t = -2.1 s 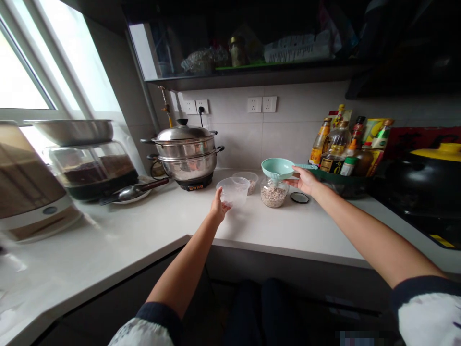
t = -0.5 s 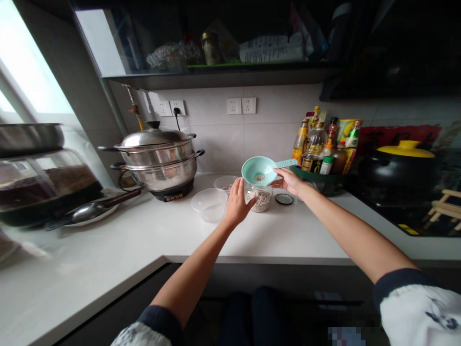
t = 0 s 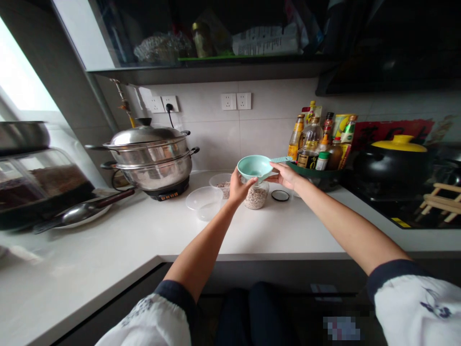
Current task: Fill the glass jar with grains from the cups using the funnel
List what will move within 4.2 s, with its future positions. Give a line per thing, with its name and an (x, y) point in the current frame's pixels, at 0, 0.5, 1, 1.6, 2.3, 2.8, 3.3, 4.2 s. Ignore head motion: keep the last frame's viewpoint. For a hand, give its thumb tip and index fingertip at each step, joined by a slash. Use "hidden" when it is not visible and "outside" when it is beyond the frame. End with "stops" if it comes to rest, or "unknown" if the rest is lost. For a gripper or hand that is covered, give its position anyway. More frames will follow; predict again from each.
left hand: (258, 177)/(245, 164) (247, 171)/(239, 168) (252, 171)/(248, 168) (257, 183)/(245, 167) (258, 175)/(249, 163) unknown

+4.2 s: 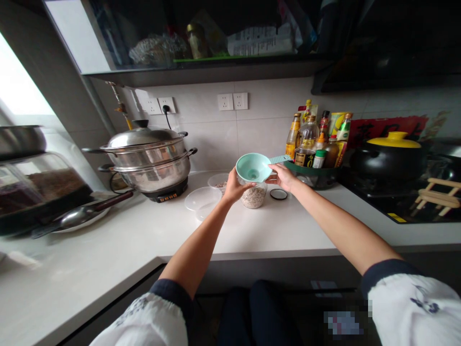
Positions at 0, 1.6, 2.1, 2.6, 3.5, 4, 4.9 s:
mint green funnel: (254, 168) (242, 163) hidden hidden (243, 162) (241, 162) (239, 160)
white plastic spoon: hidden (303, 193) (300, 195) (292, 192) (283, 171) (273, 175) (277, 161)
right hand: (267, 166)/(270, 167) (307, 194)/(306, 193) (306, 200)/(302, 197) (296, 200)/(290, 193) (288, 170)/(278, 168) (273, 176)/(267, 171) (275, 155)/(274, 163)

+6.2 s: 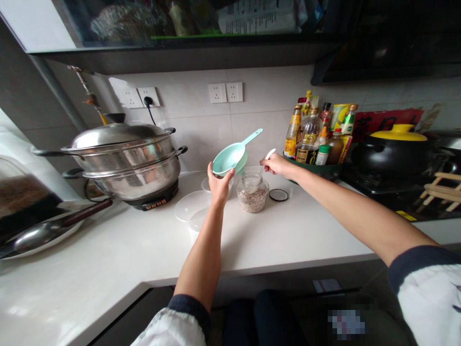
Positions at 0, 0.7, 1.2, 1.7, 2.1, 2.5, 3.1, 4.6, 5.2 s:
white plastic spoon: (264, 165) (259, 171) (259, 168) (260, 165) (256, 177) (255, 171) (260, 164) (289, 200) (288, 203)
left hand: (233, 169)/(211, 161) (234, 169)/(212, 161) (234, 169)/(212, 161) (229, 168)/(209, 162) (222, 167)/(206, 163) (223, 166)/(206, 163) (223, 166)/(206, 163) (234, 170)/(215, 163) (238, 172)/(218, 163)
right hand: (261, 164)/(263, 166) (254, 170)/(259, 171) (257, 163)/(259, 168) (255, 159)/(262, 160) (252, 166)/(255, 168) (251, 163)/(252, 165) (260, 162)/(259, 162) (296, 209)/(284, 205) (292, 212)/(284, 212)

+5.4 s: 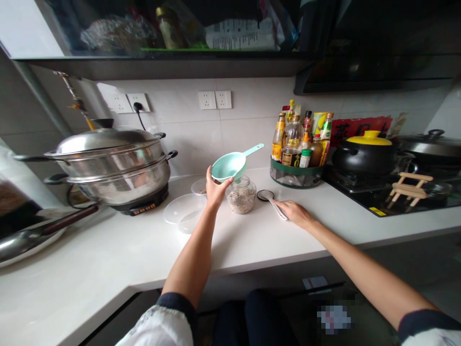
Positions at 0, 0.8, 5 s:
mint green funnel: (229, 167) (238, 174) hidden
clear plastic cup of grains: (200, 188) (200, 188) (213, 157)
left hand: (232, 177)/(211, 165) (235, 180)/(217, 165) (198, 148)/(197, 154)
right hand: (283, 209)/(272, 204) (257, 159)/(256, 163) unknown

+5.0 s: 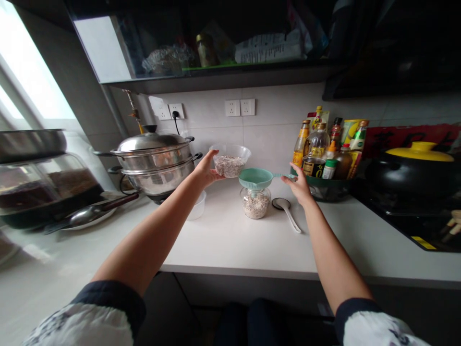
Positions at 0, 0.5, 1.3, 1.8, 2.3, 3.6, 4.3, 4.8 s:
clear plastic cup of grains: (230, 161) (233, 161) (237, 159) stops
left hand: (218, 152)/(218, 157) (223, 149)/(222, 155) (235, 148)/(231, 147) (237, 150)/(230, 145) (239, 149)/(230, 144) stops

